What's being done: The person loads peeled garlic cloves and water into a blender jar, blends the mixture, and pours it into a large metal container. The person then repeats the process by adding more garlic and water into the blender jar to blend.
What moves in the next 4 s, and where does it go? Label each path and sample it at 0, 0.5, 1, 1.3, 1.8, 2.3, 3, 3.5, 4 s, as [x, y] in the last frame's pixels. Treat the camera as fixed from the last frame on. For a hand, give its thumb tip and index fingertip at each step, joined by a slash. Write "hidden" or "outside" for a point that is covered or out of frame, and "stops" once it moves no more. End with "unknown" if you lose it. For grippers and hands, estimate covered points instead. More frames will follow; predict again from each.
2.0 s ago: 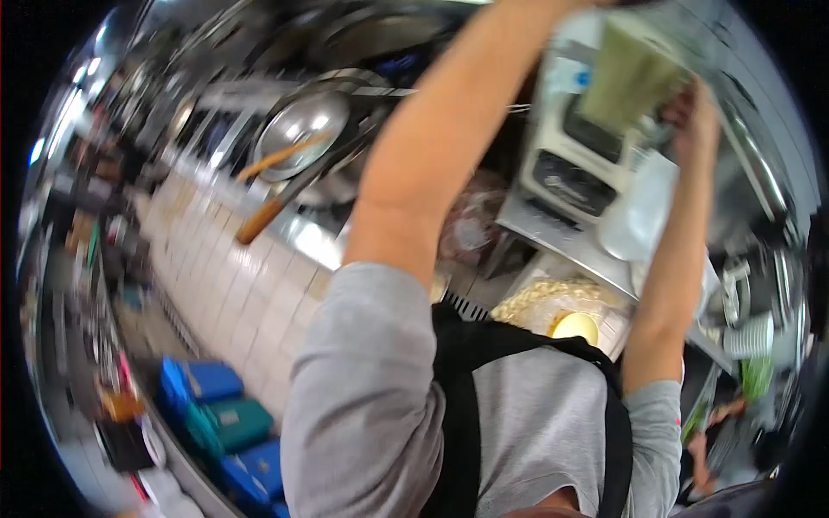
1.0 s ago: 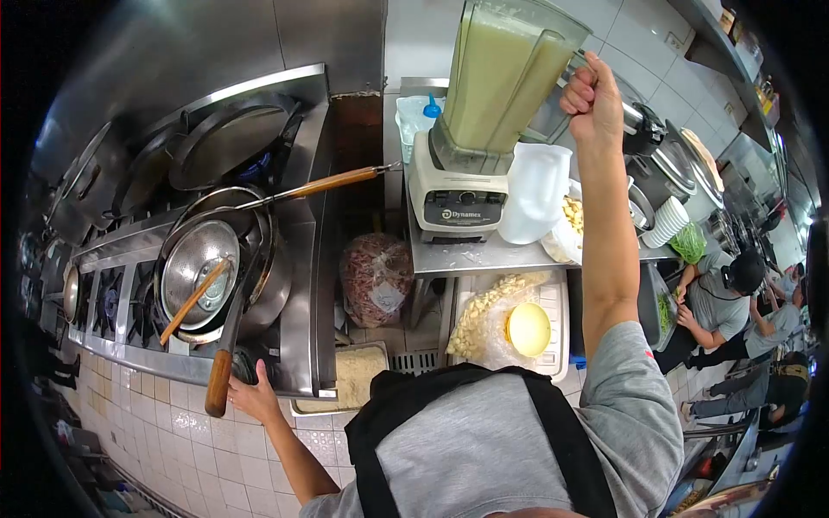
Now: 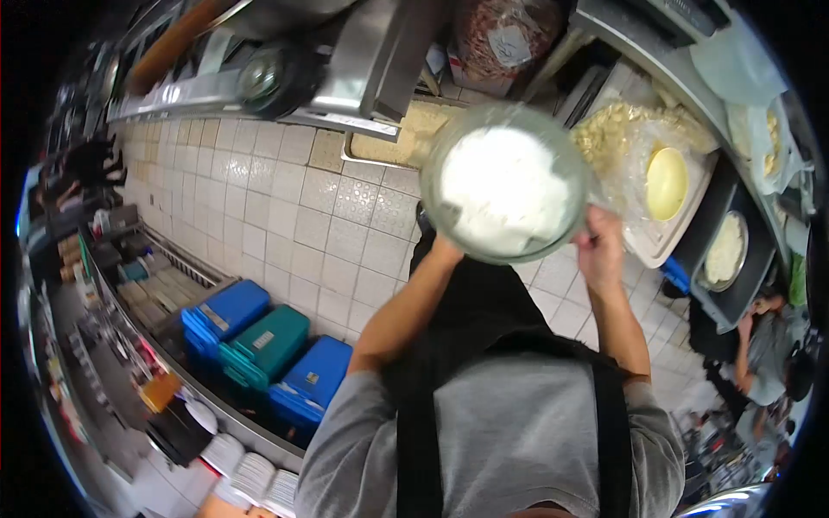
clear blender jar: [505, 184] [424, 180] [393, 170] [403, 170] [425, 171] [415, 155] [444, 186] [549, 203] [596, 108]
left hand: [456, 176]/[477, 164] [408, 188]/[419, 184] [379, 173]/[385, 177] [390, 172]/[395, 179] [407, 163]/[414, 182] [408, 156]/[405, 161] [438, 225]/[420, 189] [521, 242]/[499, 161] [546, 170]/[532, 101]
right hand: [592, 211]/[591, 235] [454, 179]/[455, 191] [412, 148]/[413, 158] [424, 147]/[427, 158] [455, 147]/[454, 159] [447, 140]/[444, 146] [485, 175]/[478, 190] [620, 271]/[600, 256] [672, 219]/[689, 222]

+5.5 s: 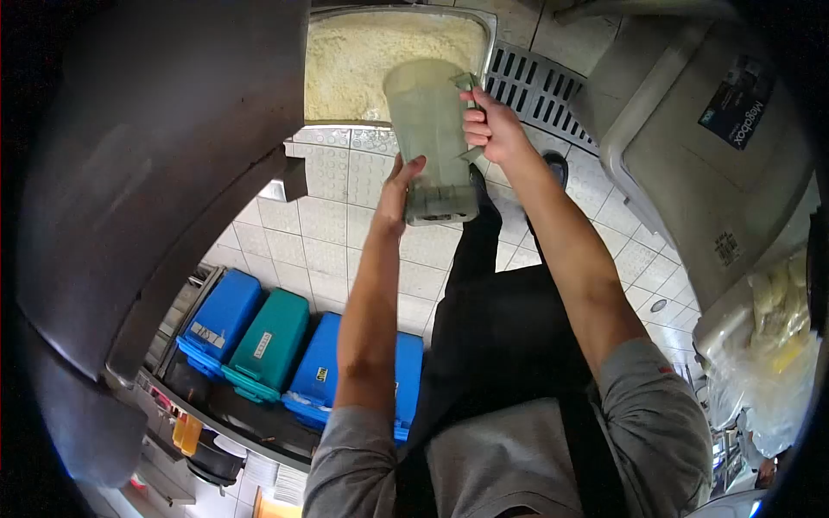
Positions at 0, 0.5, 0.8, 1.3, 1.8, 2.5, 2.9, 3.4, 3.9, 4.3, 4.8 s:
clear blender jar: [431, 142] [451, 172] [586, 403] hidden hidden hidden hidden hidden hidden hidden hidden
left hand: [416, 150]/[423, 150] [450, 214]/[411, 185] [552, 437]/[483, 358] unknown
right hand: [477, 88]/[466, 100] [510, 121]/[494, 135] [660, 503]/[646, 479] unknown

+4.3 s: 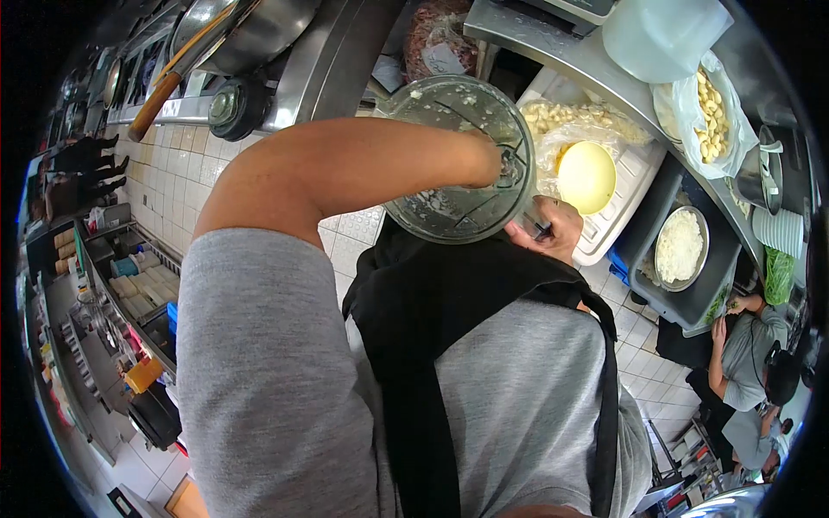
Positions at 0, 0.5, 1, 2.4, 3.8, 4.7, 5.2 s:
clear blender jar: [457, 159] [470, 166] [449, 162] [496, 88] hidden hidden hidden
small yellow bowl: [586, 177] [586, 177] [586, 177] [586, 177] [586, 177] [640, 179] [652, 182]
clear plastic bag of peeled garlic: [573, 129] [573, 129] [573, 129] [573, 129] [573, 129] [640, 153] [636, 147]
left hand: [462, 178]/[475, 174] [464, 197]/[470, 196] [461, 195]/[472, 193] [357, 142]/[354, 142] unknown
right hand: [497, 220]/[534, 224] [505, 239]/[534, 219] [484, 225]/[524, 230] [554, 141]/[568, 149] unknown

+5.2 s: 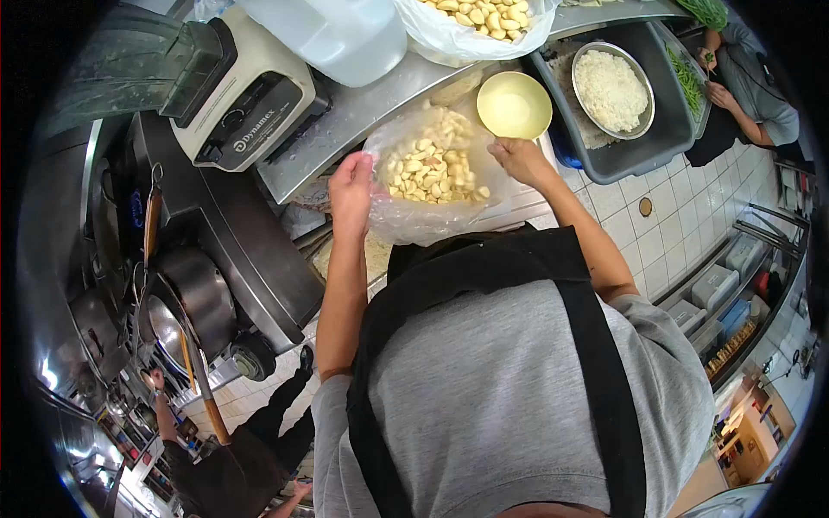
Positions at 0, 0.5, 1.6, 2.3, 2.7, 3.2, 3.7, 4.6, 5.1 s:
small yellow bowl: [514, 105] [517, 103] [526, 101] [524, 121] [525, 129] [512, 101] [515, 118] stops
clear plastic bag of peeled garlic: [431, 172] [454, 167] [466, 168] [461, 166] [461, 166] [432, 168] [405, 167] hidden hidden
left hand: [367, 158]/[376, 159] [384, 168]/[391, 172] [420, 207]/[404, 196] [412, 164]/[369, 151] [434, 213]/[433, 211] [373, 190]/[365, 174] [344, 218]/[317, 195] unknown
right hand: [490, 152]/[498, 156] [517, 129]/[525, 126] [474, 102]/[475, 104] [512, 87]/[513, 85] [539, 103]/[537, 94] [520, 109]/[528, 69] [413, 145]/[390, 133] unknown

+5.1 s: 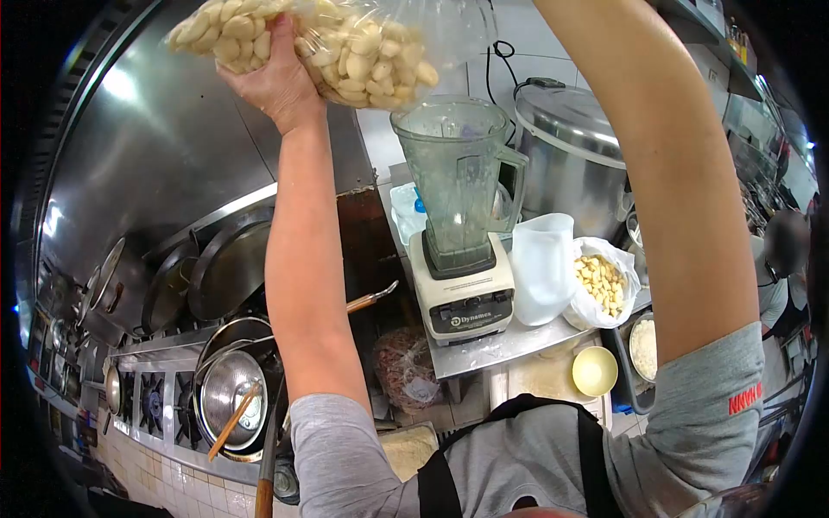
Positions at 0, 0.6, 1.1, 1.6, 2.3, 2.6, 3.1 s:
clear plastic bag of peeled garlic: hidden [414, 83] [445, 102] [452, 80] [491, 87] [449, 77] [463, 67]

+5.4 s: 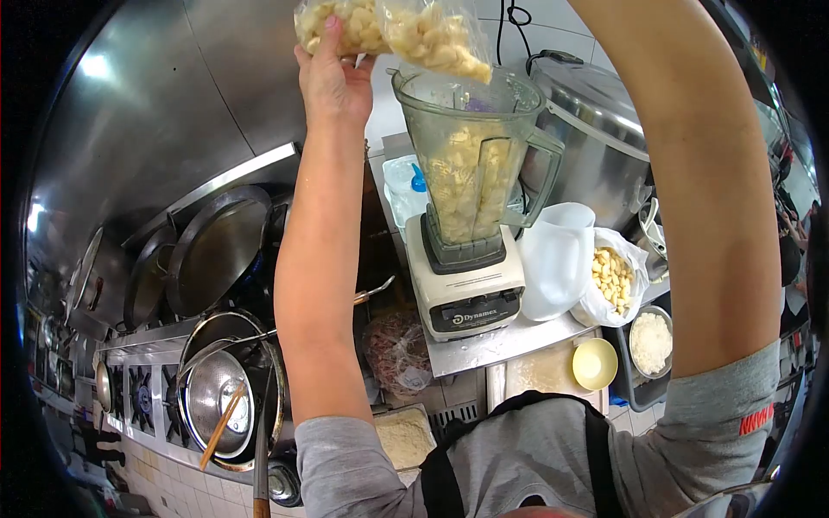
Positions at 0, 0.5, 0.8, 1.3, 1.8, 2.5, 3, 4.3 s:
clear plastic bag of peeled garlic: hidden hidden hidden [559, 383] [560, 394] [535, 402] [538, 395] [544, 390]

